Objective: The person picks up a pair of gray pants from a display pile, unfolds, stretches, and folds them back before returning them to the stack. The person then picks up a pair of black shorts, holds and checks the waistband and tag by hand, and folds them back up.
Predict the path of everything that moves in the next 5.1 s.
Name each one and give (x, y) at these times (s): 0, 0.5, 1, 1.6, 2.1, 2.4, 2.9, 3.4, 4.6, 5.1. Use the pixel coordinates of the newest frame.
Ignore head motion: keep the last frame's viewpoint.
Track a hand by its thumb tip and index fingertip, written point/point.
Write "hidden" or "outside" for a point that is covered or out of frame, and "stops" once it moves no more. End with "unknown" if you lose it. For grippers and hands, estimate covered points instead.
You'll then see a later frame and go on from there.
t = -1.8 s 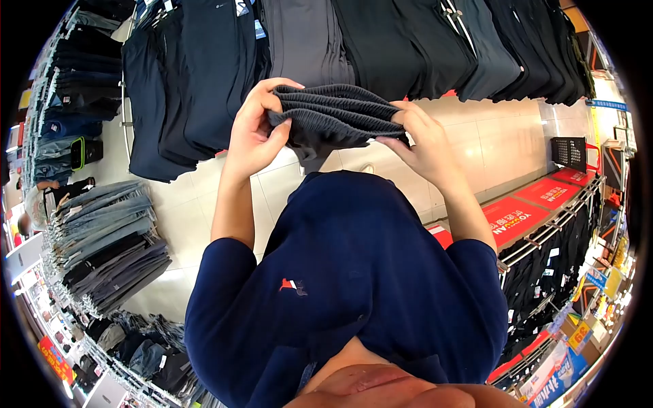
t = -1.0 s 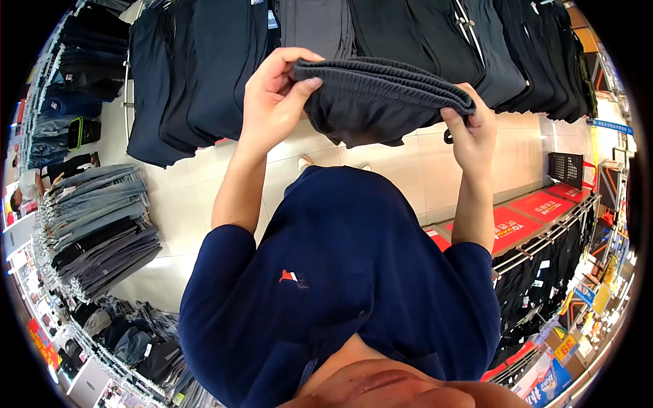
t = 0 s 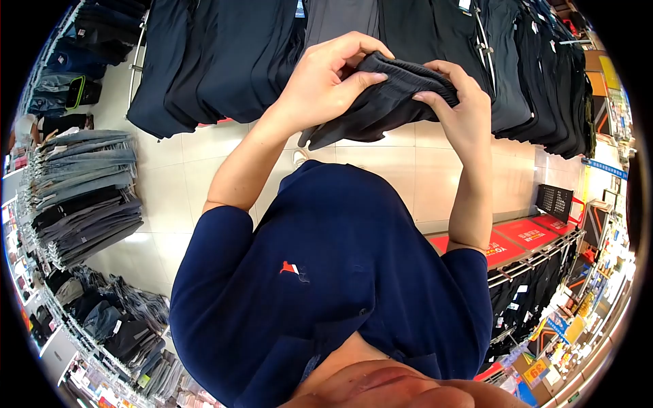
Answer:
gray pants: (388, 102) (372, 98) (358, 84) (366, 95) (330, 90) (332, 103) (336, 107) (313, 94) (391, 103) (373, 43)
left hand: (373, 76)/(385, 59) (344, 63)/(353, 42) (330, 117)/(306, 30) (326, 120)/(333, 104) (317, 80)/(264, 26) (304, 113)/(314, 50) (332, 112)/(327, 78) (257, 103)/(273, 41) (307, 127)/(308, 127) unknown
right hand: (416, 91)/(432, 69) (401, 100)/(412, 65) (408, 73)/(419, 49) (379, 80)/(386, 48) (360, 98)/(364, 67) (347, 104)/(348, 76) (344, 107)/(351, 80) (348, 99)/(359, 73) (462, 67)/(466, 42) unknown

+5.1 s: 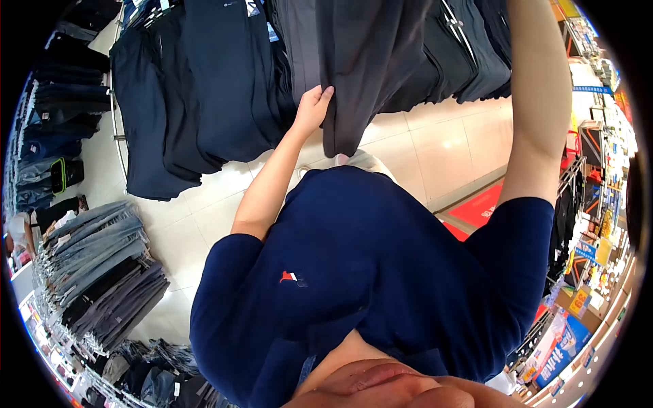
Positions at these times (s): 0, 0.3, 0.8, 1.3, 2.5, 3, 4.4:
gray pants: (376, 56) (355, 30) (330, 2) (322, 17) stops

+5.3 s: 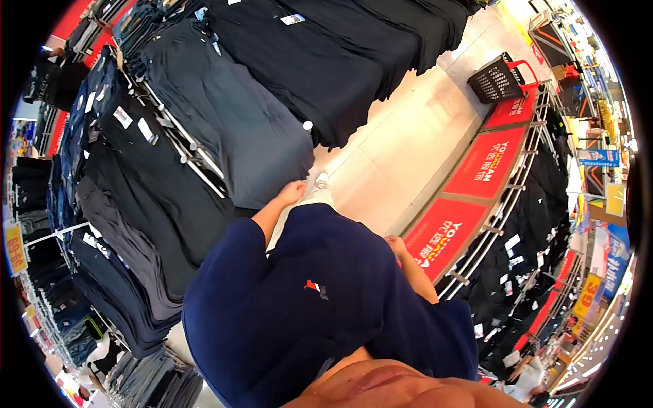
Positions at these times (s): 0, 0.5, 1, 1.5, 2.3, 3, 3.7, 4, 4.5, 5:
black drawstring pants with tag: hidden (431, 11) (431, 11) (431, 11) (431, 11) (431, 11) outside (455, 25) (467, 58) (470, 69)
left hand: (303, 188)/(305, 188) (323, 166)/(323, 170) (342, 150)/(341, 151) (431, 70)/(432, 70) (440, 14)/(434, 8) (432, 9)/(425, 6) (431, 10)/(423, 6) (430, 15)/(422, 10) (491, 26)/(480, 17) (524, 41)/(517, 29)
right hand: (384, 240)/(382, 238) (404, 190)/(400, 187) (441, 174)/(437, 175) (459, 121)/(455, 119) (477, 70)/(474, 71) outside outside outside (517, 8)/(512, 7) (539, 60)/(539, 57)

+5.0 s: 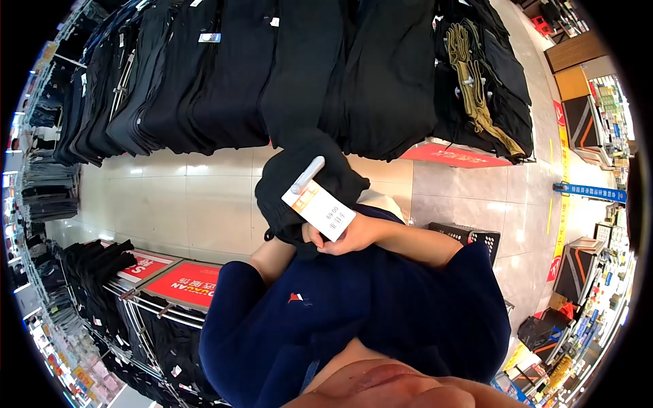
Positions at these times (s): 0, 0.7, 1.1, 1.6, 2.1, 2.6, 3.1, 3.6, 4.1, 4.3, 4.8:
black drawstring pants with tag: (306, 184) (343, 191) (347, 191) (344, 189) (392, 178) (381, 164) (372, 154) (377, 159) (373, 155) (375, 162) (361, 164)
left hand: (343, 196)/(345, 162) (450, 218)/(452, 181) (470, 229)/(474, 195) (427, 185)/(431, 164) (384, 189)/(381, 173) (359, 153)/(352, 146) (357, 146)/(342, 141) (360, 167)/(345, 167) (297, 149)/(284, 151) (354, 167)/(343, 159) (351, 162)/(340, 157)
right hand: (324, 253)/(324, 247) (454, 207)/(451, 186) (457, 218)/(465, 203) (461, 238)/(473, 229) (488, 210)/(505, 211) (507, 177)/(516, 181) (513, 173)/(522, 179) (518, 176)/(526, 183) (524, 177)/(532, 183) (509, 172)/(519, 179) (490, 188)/(502, 185)

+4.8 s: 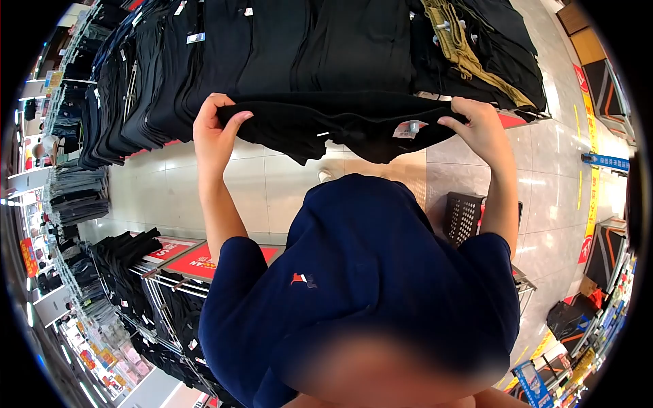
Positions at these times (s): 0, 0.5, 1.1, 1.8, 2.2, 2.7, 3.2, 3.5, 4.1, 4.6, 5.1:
black drawstring pants with tag: (342, 128) (321, 125) (313, 129) (322, 132) (311, 129) (306, 124) (313, 107) (321, 94) (329, 163) (337, 197) (342, 139)
left hand: (249, 111)/(234, 108) (238, 111)/(221, 108) (229, 119)/(212, 117) (236, 128)/(215, 124) (232, 116)/(215, 118) (221, 108)/(212, 99) (210, 94)/(209, 87) (173, 106)/(176, 100) (206, 203)/(226, 211) (217, 223)/(226, 220) (180, 144)/(184, 137)
right hand: (445, 120)/(463, 114) (425, 140)/(431, 130) (420, 131)/(422, 124) (426, 127)/(430, 126) (414, 141)/(422, 132) (413, 122)/(416, 111) (435, 79)/(432, 78) (501, 70)/(498, 65) (497, 198)/(477, 199) (468, 237)/(454, 232) (512, 132)/(509, 127)

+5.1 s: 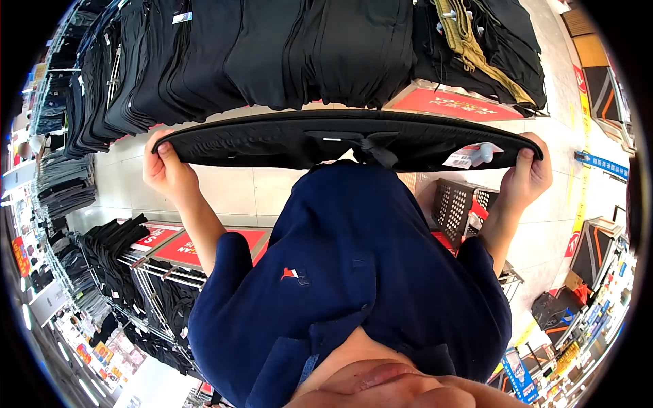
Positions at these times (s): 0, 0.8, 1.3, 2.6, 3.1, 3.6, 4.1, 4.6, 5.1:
black drawstring pants with tag: (347, 141) (372, 204) (379, 150) (368, 89) (337, 96) (289, 96) (317, 82) (328, 80) (302, 74)
left hand: (161, 141)/(166, 132) (176, 223)/(179, 212) (380, 25)/(409, 11) (319, 74)/(310, 53) (292, 73)/(287, 56) (248, 81)/(249, 61) (294, 115)/(310, 123) (285, 105)/(307, 118) (248, 101)/(280, 101)
right hand: (523, 142)/(520, 136) (520, 237)/(516, 238) (405, 25)/(397, 9) (436, 34)/(441, 31) (416, 88)/(409, 50) (351, 77)/(355, 56) (276, 93)/(291, 65) (343, 85)/(350, 51) (352, 78)/(344, 40)

